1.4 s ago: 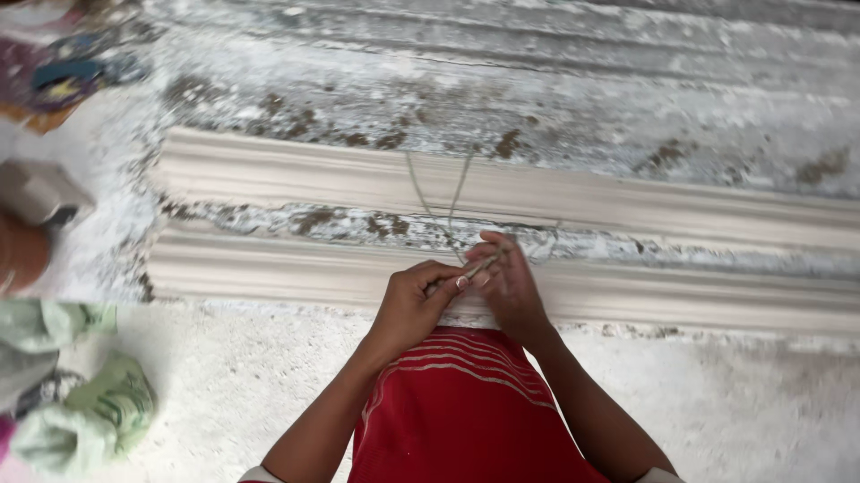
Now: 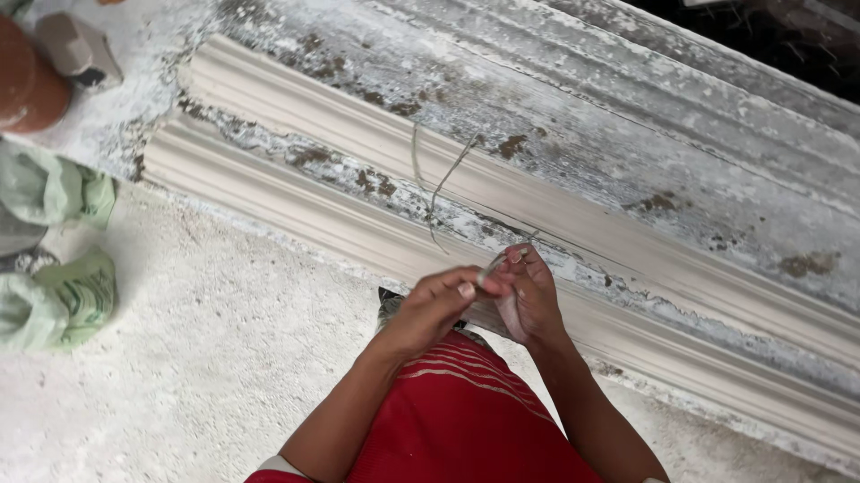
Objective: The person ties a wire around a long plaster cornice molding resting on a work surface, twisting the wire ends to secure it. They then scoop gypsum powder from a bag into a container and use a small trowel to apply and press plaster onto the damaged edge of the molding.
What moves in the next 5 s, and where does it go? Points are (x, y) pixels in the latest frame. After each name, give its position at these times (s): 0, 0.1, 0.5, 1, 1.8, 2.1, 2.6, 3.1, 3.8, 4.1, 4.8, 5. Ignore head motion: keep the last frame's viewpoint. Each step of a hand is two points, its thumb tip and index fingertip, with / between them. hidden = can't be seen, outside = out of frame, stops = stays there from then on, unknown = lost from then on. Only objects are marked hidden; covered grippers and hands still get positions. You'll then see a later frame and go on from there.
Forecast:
thin green string: (489, 268) (503, 269) (481, 252) (464, 257) (427, 228) (465, 233) (450, 239) (476, 256) (469, 261) (455, 259) (533, 256) (532, 252)
thin green string: (438, 186) (438, 186) (438, 186) (438, 186) (438, 186) (438, 186) (438, 186) (438, 186) (438, 186) (438, 186) (438, 186) (459, 186)
left hand: (474, 292)/(492, 294) (488, 306)/(508, 307) (449, 254)/(466, 259) (459, 266)/(463, 270) (433, 232)/(446, 229) (442, 263)/(460, 279) (453, 230)/(448, 231) (457, 292)/(451, 295) (446, 275)/(458, 289) (456, 252)/(448, 251) (443, 237)/(446, 229) (448, 240)/(449, 235)
right hand: (520, 254)/(507, 256) (524, 257)/(516, 260) (510, 278)/(514, 288) (479, 293)/(481, 299) (436, 289)/(442, 293) (500, 266)/(498, 272) (456, 284)/(464, 289) (495, 272)/(499, 277) (485, 279)/(485, 284) (462, 286)/(467, 292) (540, 258)/(555, 258) (536, 260)/(556, 261)

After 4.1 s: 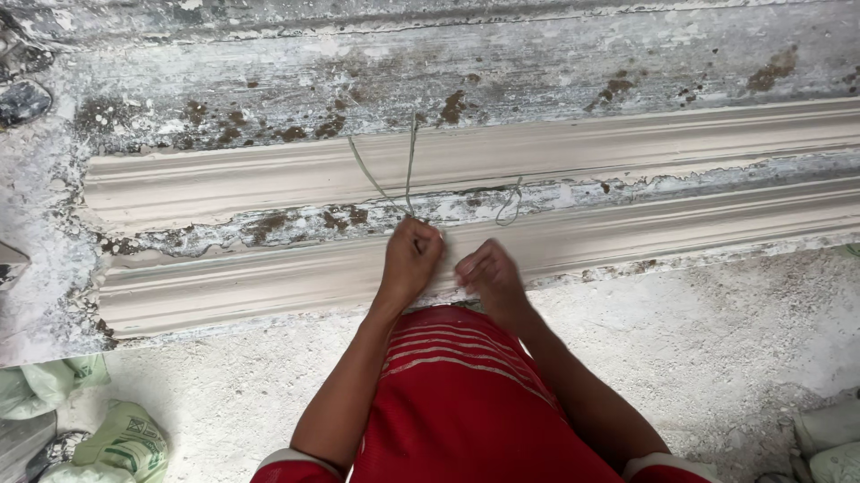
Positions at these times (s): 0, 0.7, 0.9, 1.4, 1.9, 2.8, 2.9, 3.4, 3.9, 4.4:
thin green string: (451, 262) (519, 211) stops
thin green string: (410, 173) (410, 173) (411, 177) (474, 257) (456, 235) (453, 245) (454, 242) (456, 227) (478, 223) (463, 230)
left hand: (441, 237)/(433, 239) (420, 227)/(418, 217) (426, 226)/(423, 220) (461, 290)/(467, 283) (451, 260)/(466, 263) (428, 265)/(449, 233) (427, 276)/(452, 247) (426, 247)/(430, 245) (456, 254)/(458, 260) (461, 277)/(464, 259)
right hand: (463, 265)/(470, 267) (519, 196)/(532, 188) (516, 201)/(534, 189) (490, 204)/(474, 205) (477, 220)/(455, 229) (452, 251)/(445, 257) (451, 260)/(445, 262) (496, 231)/(478, 220) (462, 241)/(444, 236) (463, 251)/(452, 249)

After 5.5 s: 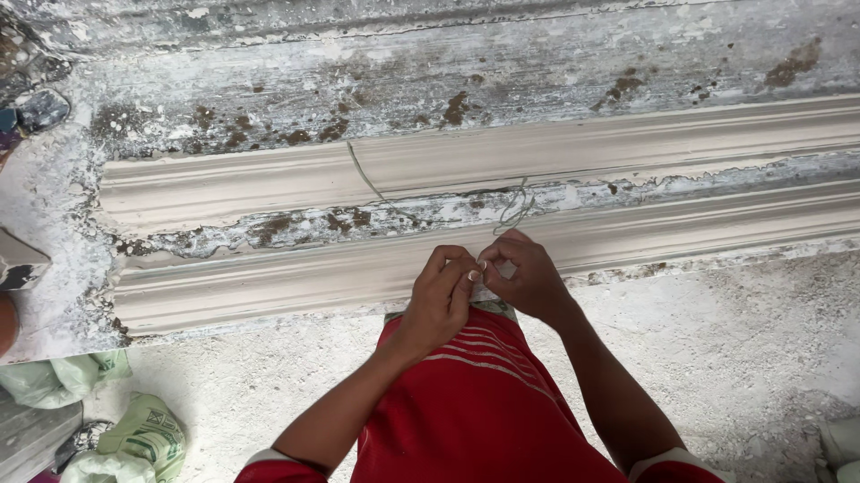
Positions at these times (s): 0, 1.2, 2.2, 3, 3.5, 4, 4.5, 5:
thin green string: (480, 267) (482, 263) (460, 252) (479, 256) (482, 249) (465, 261) (470, 266) (479, 266)
left hand: (471, 274)/(480, 271) (468, 273)/(477, 256) (455, 255)/(460, 254) (477, 265)/(477, 265) (462, 260)/(468, 251) (442, 258)/(449, 269) (462, 284)/(459, 294) (470, 290)/(492, 288)
right hand: (484, 269)/(485, 267) (482, 259)/(491, 258) (464, 267)/(462, 250) (490, 253)/(486, 249) (484, 248)/(491, 219) (480, 266)/(473, 272) (490, 260)/(481, 265) (505, 247)/(500, 246)

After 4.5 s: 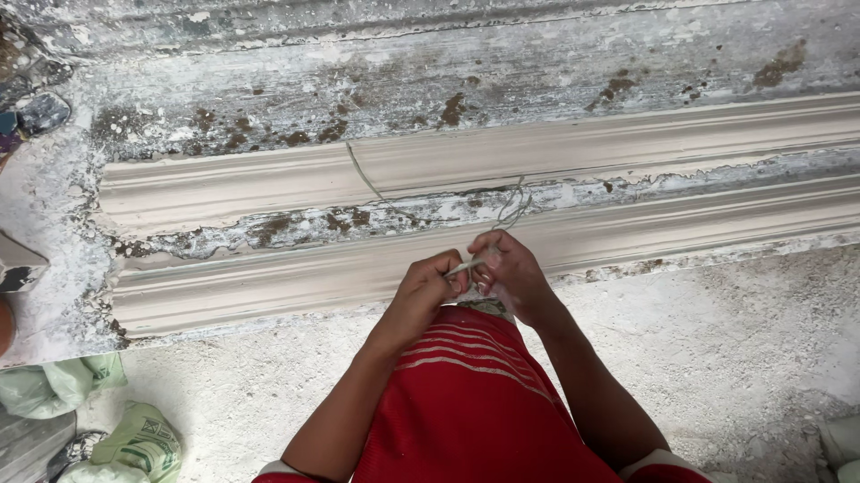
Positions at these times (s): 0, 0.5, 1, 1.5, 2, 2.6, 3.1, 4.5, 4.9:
thin green string: (468, 264) (477, 260) (526, 234) (530, 239) (561, 230) (562, 243) (508, 243) (504, 217) (504, 220)
left hand: (459, 282)/(457, 292) (468, 285)/(489, 283) (485, 248)/(502, 248) (485, 233)/(475, 240) (497, 243)/(509, 248) (536, 274)/(539, 278) (471, 219)/(460, 209) (478, 229)/(476, 235) (393, 227)/(400, 214)
right hand: (487, 258)/(478, 263) (501, 245)/(496, 244) (530, 236)/(540, 234) (523, 258)/(530, 258) (557, 220)/(560, 223) (548, 235)/(551, 236) (513, 270)/(523, 269) (535, 207)/(528, 203) (556, 212)/(547, 207)

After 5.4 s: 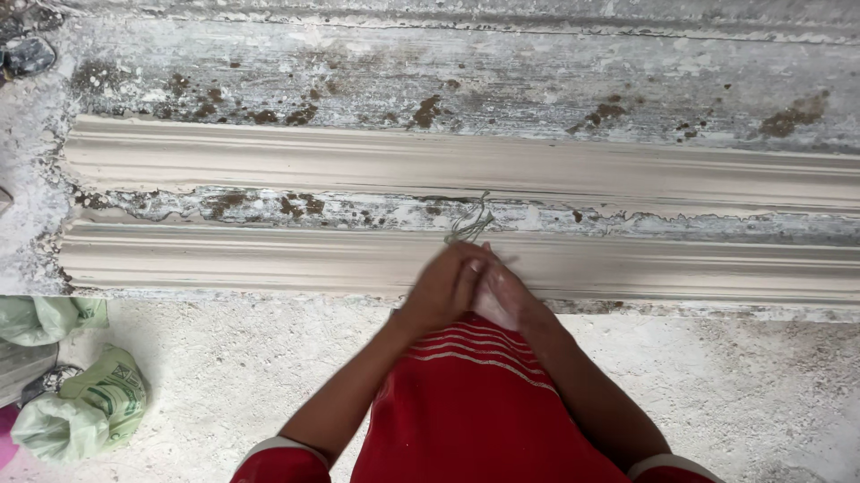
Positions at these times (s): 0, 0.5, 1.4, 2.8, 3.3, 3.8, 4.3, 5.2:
thin green string: (494, 260) (483, 235) (477, 233) (490, 230) (501, 283) (487, 270) (495, 269) (475, 254)
left hand: (475, 266)/(479, 260) (473, 259)/(477, 255) (456, 260)/(469, 235) (479, 275)/(487, 260) (494, 306)/(500, 301) (478, 258)/(482, 263) (482, 261)/(484, 261) (475, 260)/(480, 262)
right hand: (488, 246)/(448, 266) (502, 231)/(483, 237) (470, 251)/(460, 250) (486, 251)/(473, 251) (499, 293)/(498, 305) (494, 262)/(495, 259) (489, 275)/(505, 267) (486, 260)/(483, 252)

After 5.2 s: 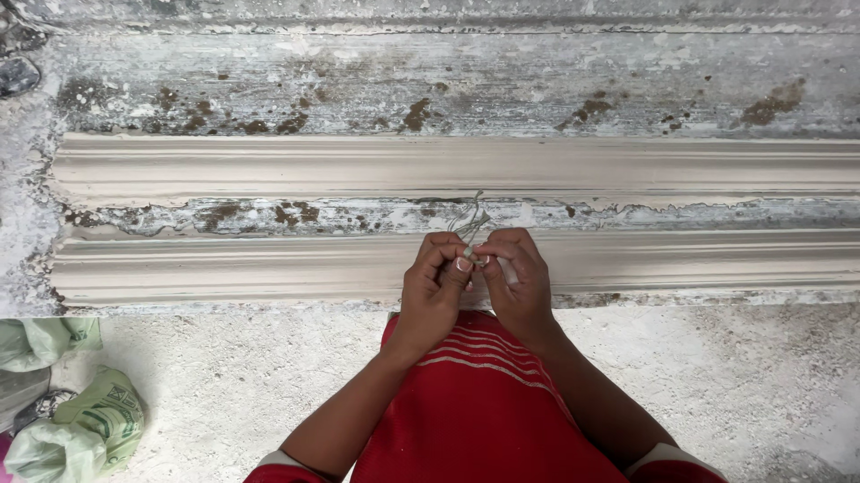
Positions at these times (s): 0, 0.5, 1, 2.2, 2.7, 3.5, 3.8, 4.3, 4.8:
thin green string: (470, 251) (472, 260) (483, 258) (456, 254) (466, 257) (488, 274) (450, 252) (480, 272) (449, 255)
left hand: (470, 259)/(475, 261) (471, 265)/(472, 265) (479, 271)/(483, 255) (440, 258)/(451, 250) (469, 271)/(482, 268) (469, 289)/(465, 292) (437, 233)/(427, 222) (473, 295)/(477, 301) (437, 231)/(428, 227)
right hand: (481, 259)/(478, 251) (476, 266)/(478, 261) (491, 263)/(490, 260) (483, 251)/(469, 256) (502, 248)/(499, 253) (509, 260)/(510, 262) (475, 280)/(483, 283) (506, 255)/(507, 258) (471, 271)/(478, 275)

